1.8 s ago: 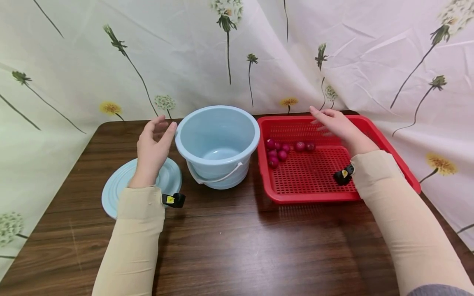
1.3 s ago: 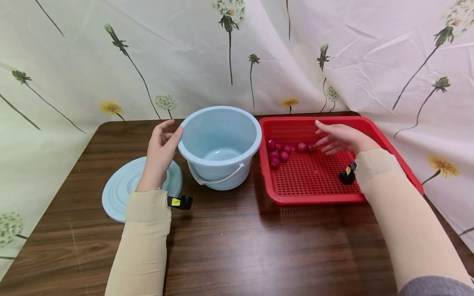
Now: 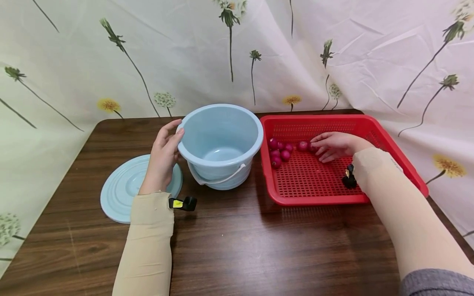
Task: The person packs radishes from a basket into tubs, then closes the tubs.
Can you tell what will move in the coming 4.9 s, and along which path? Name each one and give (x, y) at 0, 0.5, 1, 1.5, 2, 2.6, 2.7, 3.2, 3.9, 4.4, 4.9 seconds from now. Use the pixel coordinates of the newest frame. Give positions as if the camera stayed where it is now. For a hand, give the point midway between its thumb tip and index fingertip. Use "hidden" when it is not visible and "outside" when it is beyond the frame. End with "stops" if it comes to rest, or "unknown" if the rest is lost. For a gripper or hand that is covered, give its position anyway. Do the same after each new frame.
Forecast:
red radish: (313, 148) (313, 147) (313, 145) (310, 132) (305, 124) (294, 120) (292, 119) (280, 118) (254, 121) (241, 121) (233, 122)
right hand: (301, 144) (301, 149) (301, 146) (300, 134) (297, 126) (285, 121) (284, 121) (272, 120) (247, 122) (234, 122) (226, 123)

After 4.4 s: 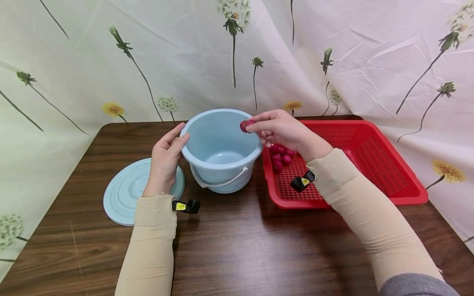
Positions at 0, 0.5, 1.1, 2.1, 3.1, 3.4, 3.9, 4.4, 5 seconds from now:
red radish: (246, 126) (239, 127) (237, 129) (241, 156) stops
right hand: (237, 127) (230, 128) (228, 130) (238, 122) (276, 118) (284, 122) (291, 130) (292, 138) (290, 147)

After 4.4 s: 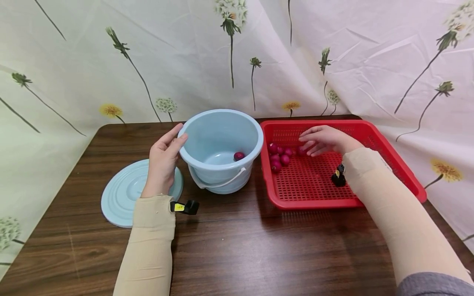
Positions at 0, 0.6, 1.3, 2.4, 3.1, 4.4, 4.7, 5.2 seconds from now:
red radish: (301, 151) (301, 151) (299, 151) (302, 138) (299, 128) (266, 116) (257, 120) (246, 119)
right hand: (290, 138) (289, 148) (287, 150) (288, 139) (285, 130) (254, 117) (246, 118) (234, 119)

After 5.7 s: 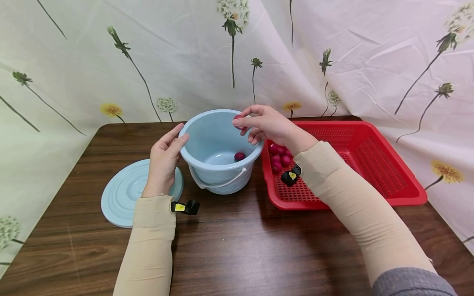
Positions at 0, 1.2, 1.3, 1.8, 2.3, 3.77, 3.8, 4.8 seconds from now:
red radish: (239, 122) (233, 159) hidden hidden hidden hidden hidden hidden
right hand: (227, 122) (225, 127) (226, 126) (239, 117) (256, 122) (263, 142) (263, 142) (261, 148)

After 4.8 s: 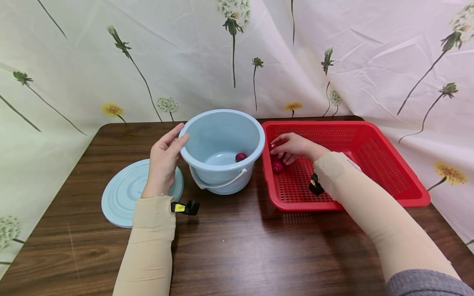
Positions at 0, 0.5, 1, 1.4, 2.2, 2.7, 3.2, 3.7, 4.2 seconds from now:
red radish: (273, 148) (273, 146) (275, 138) (273, 130) (271, 123) (268, 119) (263, 117) (258, 115) (250, 113)
right hand: (262, 149) (262, 148) (262, 140) (262, 133) (260, 122) (257, 119) (252, 117) (247, 114) (238, 112)

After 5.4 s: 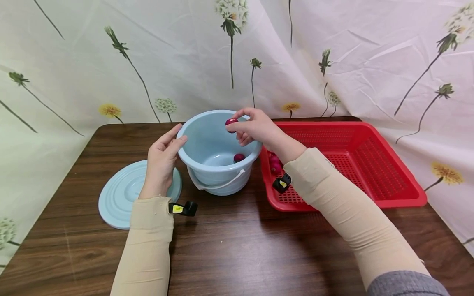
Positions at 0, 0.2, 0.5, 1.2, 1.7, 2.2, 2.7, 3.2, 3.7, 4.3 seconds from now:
red radish: (231, 124) (231, 131) (233, 149) hidden hidden hidden hidden hidden hidden hidden
right hand: (220, 124) (220, 125) (220, 125) (230, 120) (251, 116) (264, 118) (272, 128) (276, 134) (277, 143) (277, 148)

